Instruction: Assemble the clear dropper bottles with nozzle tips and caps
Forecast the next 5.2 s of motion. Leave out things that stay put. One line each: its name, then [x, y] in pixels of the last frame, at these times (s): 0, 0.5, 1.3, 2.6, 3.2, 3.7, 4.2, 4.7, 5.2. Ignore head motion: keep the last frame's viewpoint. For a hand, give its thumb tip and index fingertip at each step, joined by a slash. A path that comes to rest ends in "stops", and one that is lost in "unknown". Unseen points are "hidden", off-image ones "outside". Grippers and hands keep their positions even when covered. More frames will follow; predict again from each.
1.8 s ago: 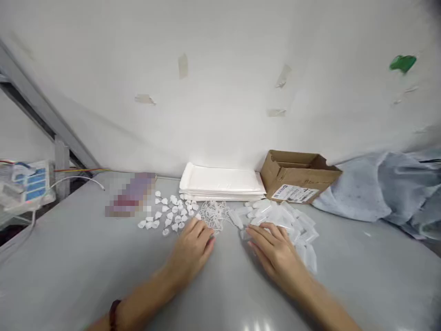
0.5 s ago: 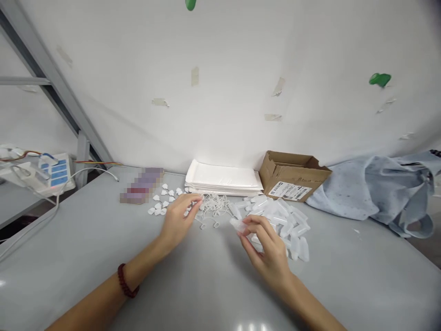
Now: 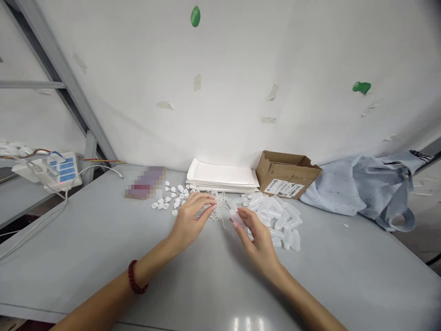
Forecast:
clear dropper bottle: [236, 218] [233, 228] [234, 231] [230, 237] [232, 237] [230, 241] [229, 241] [227, 243] [221, 246]
thin plastic ring with tethered cap: [213, 204] [215, 204] [225, 218] [227, 218] [231, 218] [231, 220] [231, 221] [231, 222] [225, 226]
left hand: [213, 205]/[217, 206] [208, 204]/[211, 204] [220, 220]/[224, 222] [225, 235]/[232, 232] [235, 255]/[233, 223] [229, 249]/[236, 230] [229, 250]/[234, 229] [229, 250]/[234, 230] [221, 258]/[226, 234]
right hand: [238, 223]/[237, 211] [236, 235]/[231, 222] [235, 237]/[231, 222] [231, 247]/[227, 228] [235, 234]/[227, 223] [237, 229]/[226, 224] [233, 229]/[220, 230] [232, 231]/[220, 238] [226, 237]/[218, 245]

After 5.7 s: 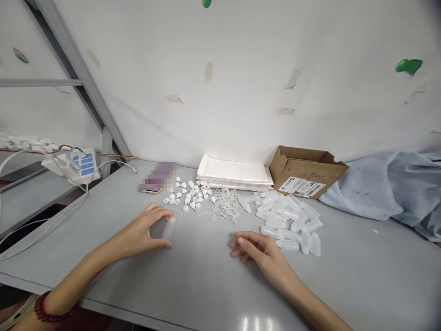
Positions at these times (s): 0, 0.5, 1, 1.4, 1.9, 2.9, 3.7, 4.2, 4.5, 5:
clear dropper bottle: [245, 204] [245, 204] [245, 204] [245, 204] [245, 204] hidden [246, 227] [245, 232] stops
thin plastic ring with tethered cap: hidden hidden hidden hidden hidden [225, 215] [233, 219] [235, 222] [239, 221] [241, 220]
left hand: [170, 240]/[174, 221] [164, 238]/[172, 218] [162, 242]/[172, 217] [162, 243]/[171, 215] [211, 217]/[205, 219] [221, 217]/[223, 221] [228, 223]/[231, 225] [231, 231]/[238, 232] [234, 236]/[244, 235] [240, 240]/[242, 227]
right hand: [238, 236]/[230, 237] [239, 236]/[233, 234] [239, 236]/[233, 234] [241, 235]/[235, 232] [260, 223]/[254, 219] [246, 204]/[243, 200] [248, 228]/[248, 224] [244, 232]/[242, 224] [244, 231]/[237, 220] [248, 230]/[239, 226]

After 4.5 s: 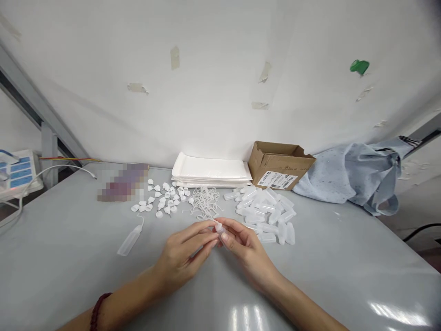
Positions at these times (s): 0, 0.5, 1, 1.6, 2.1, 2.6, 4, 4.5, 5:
clear dropper bottle: [222, 234] [223, 236] [224, 240] [219, 247] [201, 252] hidden [134, 243] stops
thin plastic ring with tethered cap: [216, 222] [219, 221] [219, 220] [218, 222] [204, 226] hidden [145, 221] stops
left hand: [211, 240]/[221, 238] [217, 243]/[220, 229] [222, 249]/[221, 226] [213, 251]/[225, 233] [193, 260]/[207, 238] unknown
right hand: [221, 233]/[215, 222] [224, 232]/[216, 229] [225, 231]/[220, 233] [220, 229]/[218, 242] [214, 242]/[212, 252] [209, 247]/[210, 257] [211, 244]/[212, 256] [219, 234]/[219, 245] [247, 218]/[243, 219]

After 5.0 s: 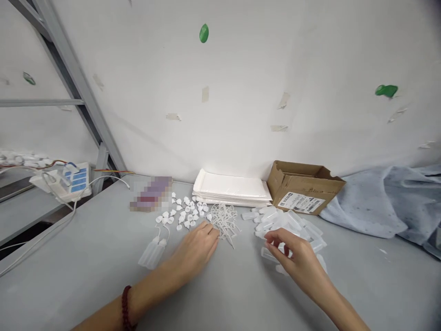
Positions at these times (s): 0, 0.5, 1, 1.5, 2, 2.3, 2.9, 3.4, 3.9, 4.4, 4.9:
clear dropper bottle: [270, 255] [269, 256] [253, 240] [243, 246] [239, 253] [238, 258] [239, 266] [238, 270] [239, 269] [239, 278] [237, 282]
thin plastic ring with tethered cap: hidden [218, 232] [221, 243] [223, 235] [222, 232] [223, 240] [224, 246] [227, 250] [231, 251] [238, 249] [238, 250]
left hand: [214, 238]/[217, 243] [215, 239]/[221, 243] [218, 250]/[222, 255] [222, 240]/[223, 247] [226, 244]/[230, 248] [227, 253]/[228, 252] [231, 263]/[232, 260] [233, 269]/[234, 268] [233, 263]/[234, 266] [238, 292]/[242, 261] [235, 292]/[242, 266]
right hand: [268, 242]/[264, 244] [276, 261]/[259, 254] [261, 246]/[257, 240] [246, 256]/[256, 262] [241, 262]/[248, 257] [238, 268]/[243, 261] [237, 276]/[239, 263] [234, 280]/[228, 253] [234, 277]/[231, 265] [235, 271]/[241, 267] [240, 260]/[242, 270]

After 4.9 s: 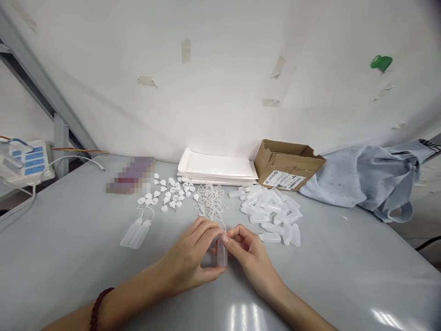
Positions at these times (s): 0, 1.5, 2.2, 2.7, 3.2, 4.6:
clear dropper bottle: [222, 253] [149, 240] [149, 237] [149, 235] hidden [150, 234]
thin plastic ring with tethered cap: [223, 225] [155, 216] [155, 214] [156, 214] hidden [161, 213]
left hand: [220, 261]/[227, 239] [148, 253]/[159, 232] [146, 251]/[159, 228] [144, 249]/[158, 224] [186, 227]/[192, 219] [210, 224]/[214, 229]
right hand: [225, 234]/[227, 243] [225, 232]/[228, 240] [224, 233]/[227, 242] [223, 234]/[226, 244] [230, 229]/[231, 236] [262, 223]/[250, 217]

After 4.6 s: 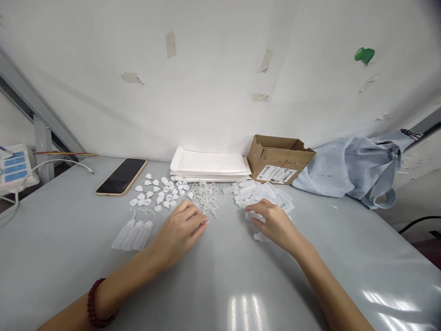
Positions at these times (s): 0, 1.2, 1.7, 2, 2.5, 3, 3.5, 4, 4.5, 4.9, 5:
clear dropper bottle: [255, 216] [218, 222] [217, 225] [217, 227] [218, 234] [219, 236] [221, 234] [222, 239] [222, 240] [224, 233] [224, 234]
thin plastic ring with tethered cap: [206, 219] [205, 213] [209, 212] [211, 212] [216, 212] [213, 215] [218, 211] [211, 218] [214, 216] [221, 206] [221, 207]
left hand: [204, 221]/[208, 226] [204, 216]/[205, 214] [204, 218]/[211, 218] [205, 222]/[212, 221] [211, 230]/[220, 224] [215, 228]/[211, 228] [216, 226]/[217, 225] [219, 229]/[222, 237] [220, 228]/[223, 238] [223, 247]/[226, 219] [224, 251]/[226, 219]
right hand: [255, 217]/[244, 212] [225, 233]/[236, 235] [223, 238]/[233, 239] [222, 239]/[232, 238] [216, 246]/[222, 223] [215, 252]/[215, 220] [216, 249]/[217, 224] [215, 254]/[213, 224] [222, 238]/[214, 222] [225, 226]/[220, 220] [225, 227]/[220, 220]

